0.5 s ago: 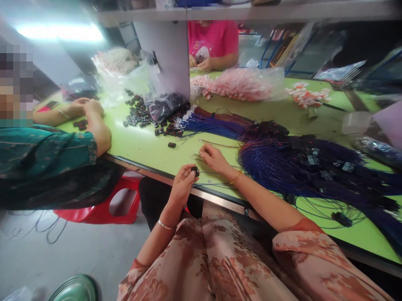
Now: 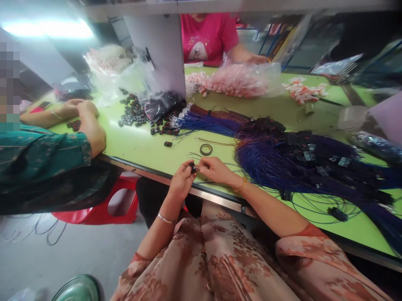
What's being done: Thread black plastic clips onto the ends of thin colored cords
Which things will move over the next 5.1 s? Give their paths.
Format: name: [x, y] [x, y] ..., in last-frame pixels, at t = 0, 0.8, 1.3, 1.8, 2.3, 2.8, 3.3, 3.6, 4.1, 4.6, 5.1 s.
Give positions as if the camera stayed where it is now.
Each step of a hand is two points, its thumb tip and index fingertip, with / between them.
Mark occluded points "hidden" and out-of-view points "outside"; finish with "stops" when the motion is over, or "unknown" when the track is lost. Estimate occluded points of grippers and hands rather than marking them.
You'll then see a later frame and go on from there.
black plastic clip: [193, 168] [195, 168] [199, 168] [200, 167] [199, 167] [205, 161] [206, 161] [207, 161] [209, 163] [244, 137] [272, 129]
thin blue cord: [199, 168] [198, 168] [217, 174] [217, 173] [216, 173] [220, 175] [220, 176] [220, 176] hidden hidden hidden
thin brown cord: hidden hidden [208, 141] [208, 141] [208, 139] [211, 157] [211, 159] [211, 159] hidden hidden hidden
left hand: [192, 167]/[192, 162] [197, 168]/[193, 164] [201, 166]/[198, 162] [201, 167]/[198, 163] [201, 167]/[198, 163] [206, 159]/[203, 157] [207, 160]/[204, 156] [208, 160]/[205, 157] [211, 161]/[206, 159] [205, 158]/[205, 158] [174, 152]/[176, 143]
right hand: [199, 168]/[203, 172] [200, 172]/[200, 174] [214, 141]/[214, 143] [213, 142]/[214, 142] [211, 141]/[209, 142] [214, 158]/[214, 159] [214, 160]/[215, 160] [213, 160]/[214, 161] [212, 161]/[213, 163] [240, 143]/[239, 130] [268, 135]/[274, 124]

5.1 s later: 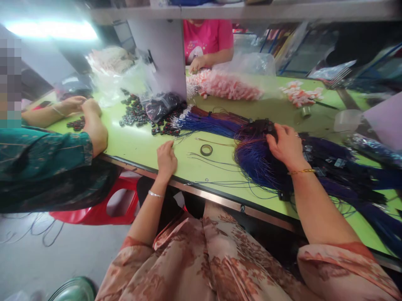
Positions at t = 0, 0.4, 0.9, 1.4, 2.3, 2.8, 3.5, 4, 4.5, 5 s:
black plastic clip: [169, 148] [169, 150] [171, 159] [178, 166] [187, 172] [190, 174] [188, 173] [193, 171] stops
thin dark cord: [217, 182] [217, 182] [212, 180] [190, 177] [191, 174] [193, 175] [206, 187] hidden hidden hidden
thin blue cord: hidden hidden hidden [208, 160] [208, 160] [208, 160] [194, 155] [198, 169] stops
left hand: [175, 152]/[177, 143] [170, 151]/[172, 149] [176, 161]/[172, 156] [180, 168]/[178, 160] [188, 174]/[186, 166] [192, 176]/[188, 170] [191, 175]/[188, 168] [193, 171]/[192, 165] stops
right hand: [267, 137]/[273, 127] [240, 163]/[235, 160] [225, 182]/[224, 184] [194, 178]/[194, 181] [195, 176]/[197, 179] [194, 178]/[196, 182] [196, 159]/[195, 159] [200, 170]/[202, 173] stops

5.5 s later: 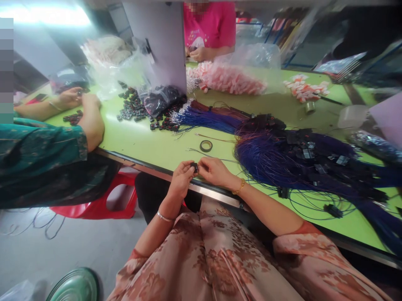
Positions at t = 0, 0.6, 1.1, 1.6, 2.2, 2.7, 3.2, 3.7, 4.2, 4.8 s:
black plastic clip: [195, 167] [196, 162] [196, 162] [196, 162] [202, 155] [203, 155] [206, 157] [247, 128] [277, 126] hidden
black plastic clip: hidden hidden hidden hidden hidden hidden hidden hidden [152, 131] [160, 146]
thin blue cord: [199, 167] [218, 168] [217, 168] [218, 168] hidden hidden hidden hidden hidden hidden
thin brown cord: [214, 140] [213, 137] [214, 135] [207, 135] [208, 151] [209, 152] hidden hidden hidden hidden
thin dark cord: hidden hidden hidden hidden hidden hidden hidden [211, 180] [211, 180] [197, 177]
left hand: [196, 168]/[192, 164] [196, 161]/[193, 158] [196, 163]/[193, 159] [196, 163]/[193, 159] [202, 155]/[200, 152] [204, 156]/[201, 153] [207, 156]/[202, 154] [185, 141]/[182, 137] [154, 134]/[156, 130] [164, 150]/[160, 145]
right hand: [200, 169]/[200, 172] [216, 137]/[215, 138] [218, 138]/[216, 135] [209, 137]/[209, 139] [210, 153]/[210, 154] [210, 155]/[209, 156] [210, 157]/[209, 157] [244, 133]/[246, 121] [271, 132]/[282, 118] [201, 176]/[201, 178]

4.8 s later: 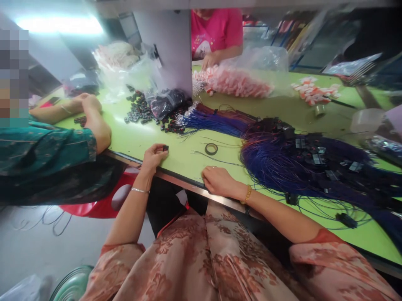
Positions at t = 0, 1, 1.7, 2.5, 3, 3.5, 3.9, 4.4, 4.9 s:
black plastic clip: [165, 148] [199, 167] [199, 169] [197, 170] [198, 170] [199, 171] stops
thin dark cord: [202, 180] [205, 168] [203, 171] [219, 187] hidden hidden hidden hidden hidden
thin blue cord: [216, 160] [216, 160] [216, 160] hidden hidden [199, 155] [200, 153] [200, 161] [208, 168]
left hand: [169, 152]/[165, 147] [199, 169]/[200, 161] [201, 172]/[199, 164] [202, 173]/[198, 168] [202, 173]/[199, 167] [203, 174]/[200, 168] [204, 174]/[201, 169] [204, 171]/[200, 166] [203, 168]/[201, 164]
right hand: [206, 179]/[206, 181] [208, 171]/[210, 175] [207, 172]/[210, 176] [210, 160]/[208, 163] [213, 157]/[213, 155] [201, 157]/[200, 156] [205, 156]/[203, 153] [201, 158]/[201, 161] [211, 171]/[210, 171]

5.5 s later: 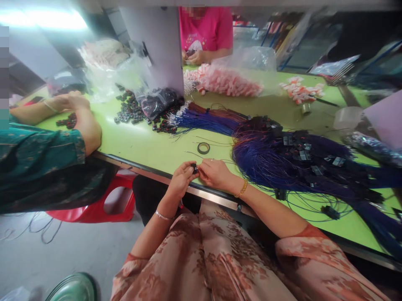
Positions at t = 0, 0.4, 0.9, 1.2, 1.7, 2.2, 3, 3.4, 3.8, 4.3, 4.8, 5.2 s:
black plastic clip: [195, 169] [195, 168] [195, 168] [195, 168] [196, 164] [201, 162] [204, 161] [206, 157] [269, 129] hidden hidden hidden
black plastic clip: hidden hidden hidden hidden hidden hidden hidden hidden hidden [160, 128] [159, 138] [164, 146]
thin blue cord: [199, 168] [199, 168] [207, 167] [212, 166] [214, 176] hidden hidden hidden hidden hidden hidden hidden
thin brown cord: [214, 141] [214, 141] [214, 141] [210, 141] [203, 148] [206, 158] [207, 159] hidden hidden hidden hidden hidden
thin dark cord: hidden hidden hidden hidden hidden hidden hidden hidden hidden hidden [193, 181] [196, 165]
left hand: [196, 168]/[195, 164] [197, 167]/[195, 164] [198, 167]/[195, 164] [198, 167]/[195, 164] [198, 163]/[196, 160] [199, 161]/[199, 157] [204, 160]/[203, 158] [204, 158]/[201, 154] [206, 161]/[203, 158] [161, 136]/[163, 127] [158, 139]/[158, 135] [166, 149]/[165, 143]
right hand: [202, 172]/[201, 173] [201, 171]/[201, 173] [200, 169]/[200, 171] [216, 143]/[216, 144] [205, 147]/[205, 149] [207, 159]/[209, 160] [209, 161]/[210, 163] [212, 159]/[209, 152] [266, 130]/[271, 124] [272, 122]/[282, 110] [195, 187]/[197, 189] [198, 166]/[200, 169]

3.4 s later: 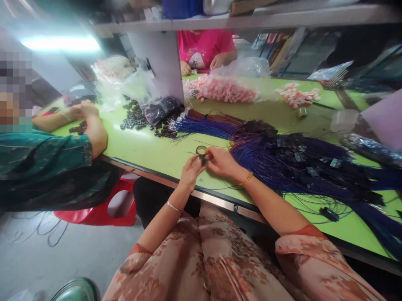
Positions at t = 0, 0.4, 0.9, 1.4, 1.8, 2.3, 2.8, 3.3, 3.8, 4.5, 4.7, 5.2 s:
black plastic clip: [203, 159] [264, 132] hidden hidden hidden hidden hidden hidden hidden hidden hidden hidden
black plastic clip: hidden hidden [161, 133] [160, 143] [164, 150] [188, 166] [189, 169] [189, 169] [187, 168] [190, 168] stops
thin dark cord: hidden hidden hidden [191, 182] [194, 167] [193, 167] [194, 168] [193, 170] [206, 176] hidden hidden hidden
thin blue cord: hidden [207, 160] [207, 160] [207, 160] [207, 160] [207, 160] [207, 160] [207, 160] [190, 152] [195, 166] stops
left hand: [201, 160]/[199, 156] [203, 163]/[201, 160] [162, 140]/[164, 132] [159, 143]/[160, 139] [166, 152]/[166, 147] [187, 166]/[188, 162] [188, 168]/[188, 164] [191, 169]/[187, 166] [189, 169]/[185, 167] [190, 165]/[189, 165] stops
right hand: [209, 161]/[206, 155] [261, 133]/[265, 127] [262, 126]/[271, 114] [192, 188]/[194, 190] [195, 167]/[197, 170] [196, 170]/[197, 172] [196, 170]/[197, 173] [193, 173]/[194, 175] [191, 152]/[193, 152] [194, 165]/[196, 166] [197, 169]/[199, 170] [197, 171]/[197, 172]

